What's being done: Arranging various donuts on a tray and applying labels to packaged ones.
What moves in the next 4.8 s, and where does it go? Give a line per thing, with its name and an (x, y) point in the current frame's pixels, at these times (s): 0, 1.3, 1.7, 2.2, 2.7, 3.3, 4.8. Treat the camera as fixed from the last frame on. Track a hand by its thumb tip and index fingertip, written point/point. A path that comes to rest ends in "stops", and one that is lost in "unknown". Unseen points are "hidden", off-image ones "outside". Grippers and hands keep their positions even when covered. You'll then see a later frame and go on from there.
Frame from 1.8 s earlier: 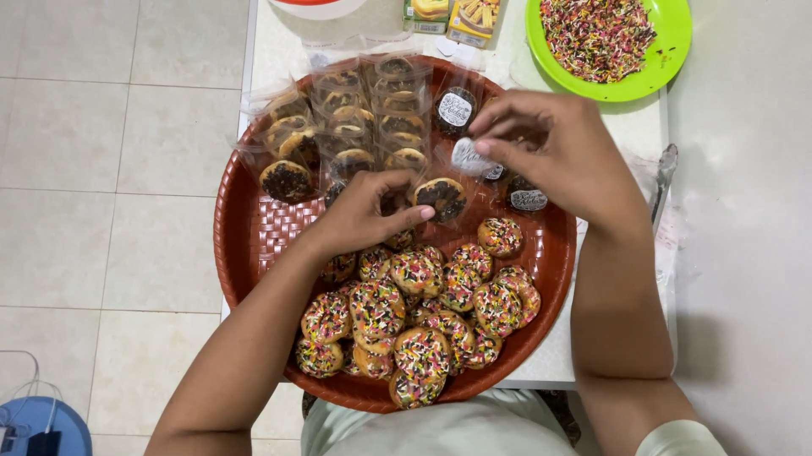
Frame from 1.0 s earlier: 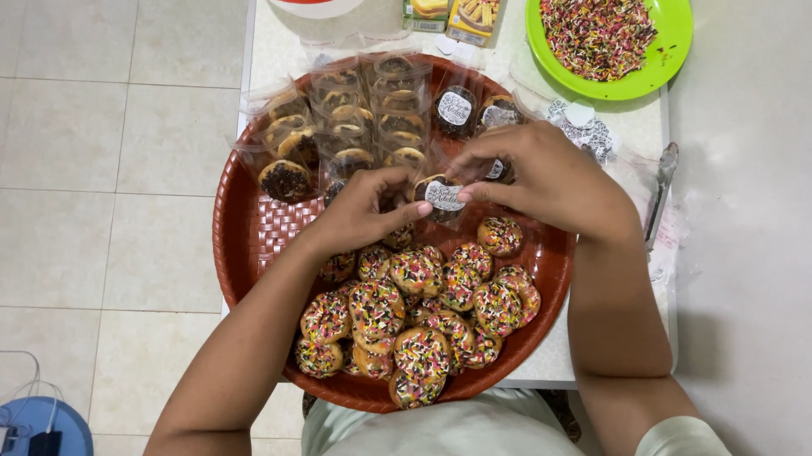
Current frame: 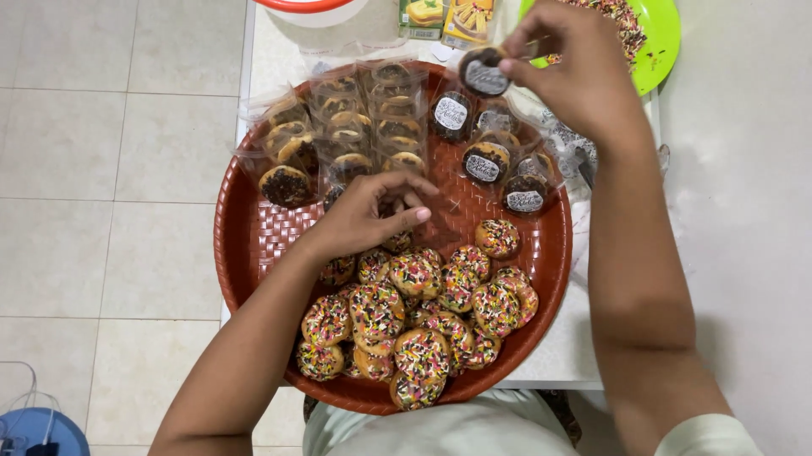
bagged chocolate donut: (483, 72) (449, 141) (451, 120) (443, 106) (436, 114) (445, 122) (445, 122)
white printed sticker label: (485, 77) (449, 146) (451, 121) (442, 111) (434, 119) (445, 131) (445, 131)
bagged chocolate donut: (450, 114) (450, 114) (447, 90) (444, 92) stops
right hand: (499, 68)/(512, 55) (459, 141)/(470, 108) (455, 96)/(464, 89) (444, 88)/(450, 68) (440, 135)/(467, 128) (469, 145)/(484, 115) (456, 135)/(469, 116)

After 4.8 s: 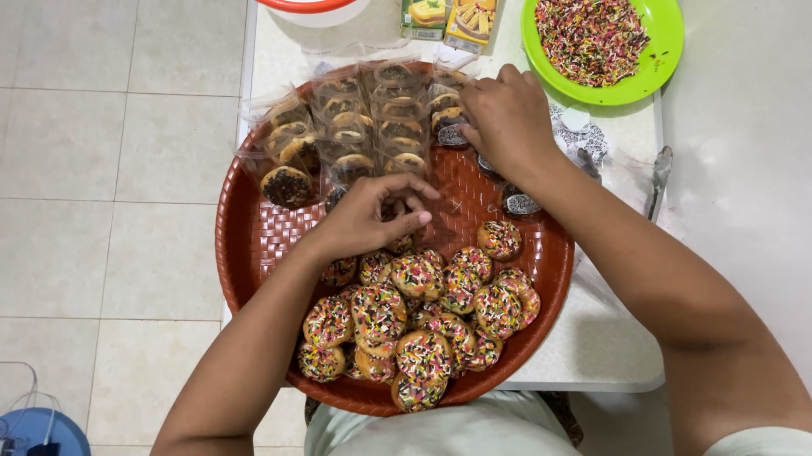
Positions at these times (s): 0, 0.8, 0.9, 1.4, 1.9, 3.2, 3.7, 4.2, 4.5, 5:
bagged chocolate donut: (521, 200) (521, 200) (521, 200) (534, 178) (460, 148) (454, 145) stops
right hand: (459, 136)/(473, 116) (458, 147)/(474, 86) (491, 137)/(525, 97) (556, 178)/(556, 170) (468, 137)/(468, 132) (511, 183)/(510, 178) (497, 185)/(497, 169) (505, 184)/(501, 176) (460, 176)/(442, 141) (459, 166)/(453, 147)

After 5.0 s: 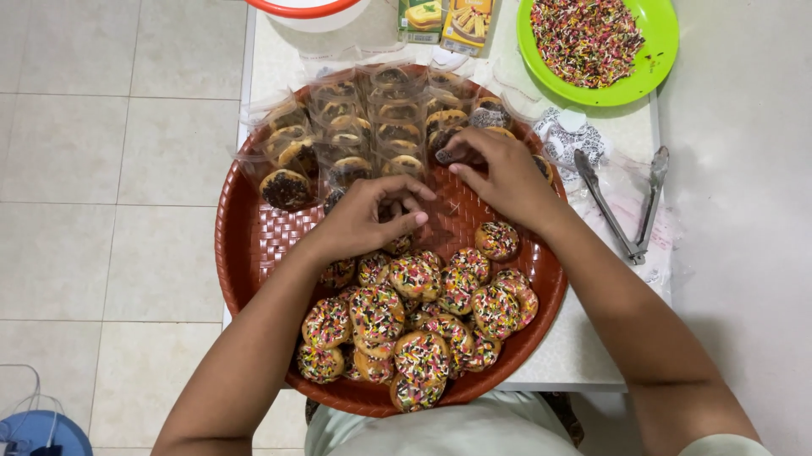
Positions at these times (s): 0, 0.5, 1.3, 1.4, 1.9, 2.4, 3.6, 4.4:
bagged chocolate donut: (449, 146) (456, 150) (469, 147) (465, 148) (454, 149) stops
bagged chocolate donut: (540, 167) (540, 167) (540, 167) (540, 167) (540, 167) (524, 169) stops
left hand: (425, 216)/(434, 198) (413, 144)/(454, 104) (454, 131)/(448, 123) (449, 136)/(448, 118) (432, 126)/(440, 135) (459, 107)/(478, 105) (214, 193)/(233, 186) (375, 158)/(371, 163)
right hand: (455, 167)/(449, 148) (484, 136)/(473, 132) (472, 155)/(487, 114) (470, 156)/(478, 116) (507, 143)/(553, 106) (525, 176)/(544, 158) (559, 208)/(563, 186) (448, 184)/(449, 158)

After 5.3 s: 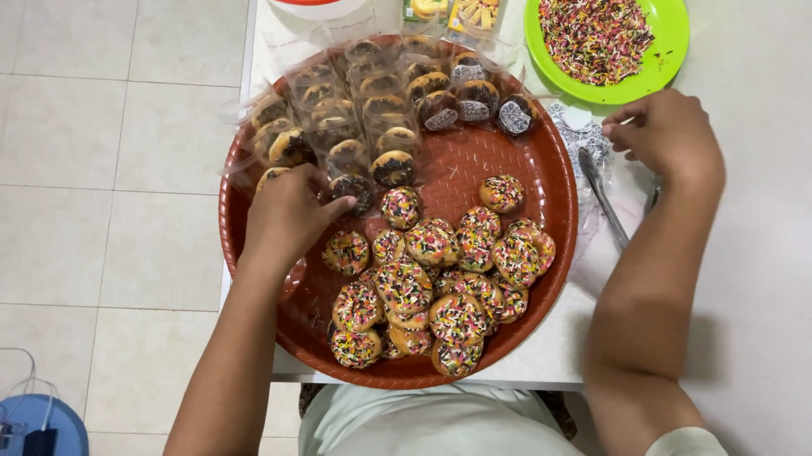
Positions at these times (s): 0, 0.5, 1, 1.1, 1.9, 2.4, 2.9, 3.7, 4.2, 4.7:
bagged chocolate donut: (351, 194) (364, 145) (409, 134) (408, 138) (432, 173) (431, 171) (431, 171) (442, 174) stops
white printed sticker label: hidden hidden hidden hidden hidden hidden (578, 133) (569, 109) (507, 119) (463, 177)
left hand: (353, 202)/(321, 202) (378, 158)/(341, 144) (413, 151)/(407, 115) (411, 151)/(402, 122) (437, 178)/(438, 156) (436, 176)/(432, 159) (436, 178)/(430, 159) (444, 180)/(456, 158) (450, 186)/(461, 161) (449, 191)/(459, 163)
right hand: (607, 135)/(605, 131) (578, 142)/(583, 131) (577, 142)/(591, 130) (585, 139)/(595, 130) (610, 149)/(605, 146) (583, 123)/(591, 119) (580, 137)/(583, 123) (573, 114)/(581, 71) (515, 123)/(518, 106) (473, 177)/(469, 166)

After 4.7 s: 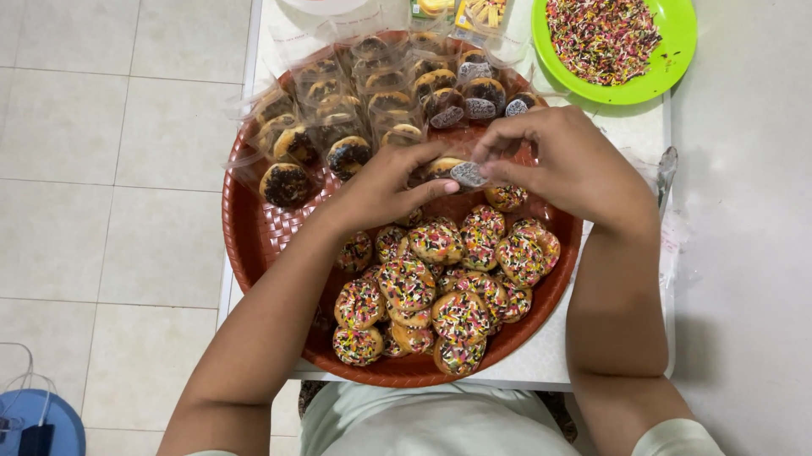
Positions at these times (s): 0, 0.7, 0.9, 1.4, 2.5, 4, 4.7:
bagged chocolate donut: (450, 175) (455, 172) (453, 171) (456, 170) (514, 123) (452, 129) hidden
white printed sticker label: (469, 174) (463, 165) (461, 164) (460, 168) (512, 130) (458, 137) hidden
left hand: (456, 188)/(466, 160) (455, 196)/(467, 159) (457, 201)/(466, 159) (455, 196)/(466, 156) (446, 183)/(459, 162) (454, 189)/(472, 172) (380, 119)/(364, 117)
right hand: (480, 174)/(476, 163) (478, 162)/(469, 149) (477, 160)/(469, 149) (481, 156)/(470, 151) (524, 116)/(524, 109) (474, 106)/(480, 80) (437, 165)/(416, 151)

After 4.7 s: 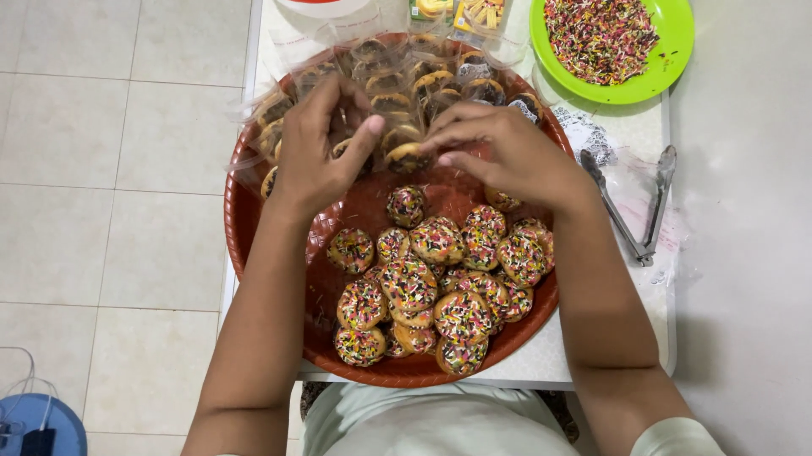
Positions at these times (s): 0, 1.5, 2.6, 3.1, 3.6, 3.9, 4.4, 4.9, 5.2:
bagged chocolate donut: (407, 157) (438, 160) (447, 163) (449, 171) (448, 173) (453, 175) (453, 176) (450, 168) (448, 154)
white printed sticker label: hidden (588, 131) (508, 115) (496, 158) (471, 166) (465, 178) (463, 175) (457, 170) (450, 151)
left hand: (379, 119)/(364, 118) (434, 159)/(433, 145) (446, 167)/(452, 143) (450, 175)/(458, 156) (452, 178)/(457, 156) (456, 179)/(455, 169) (453, 192)/(458, 167) (448, 184)/(453, 160) (445, 166)/(445, 138)
right hand: (437, 164)/(416, 151) (590, 137)/(595, 125) (513, 122)/(516, 115) (506, 164)/(509, 172) (484, 174)/(509, 173) (477, 189)/(478, 176) (472, 179)/(465, 161) (462, 163)/(460, 157) (489, 141)/(476, 117)

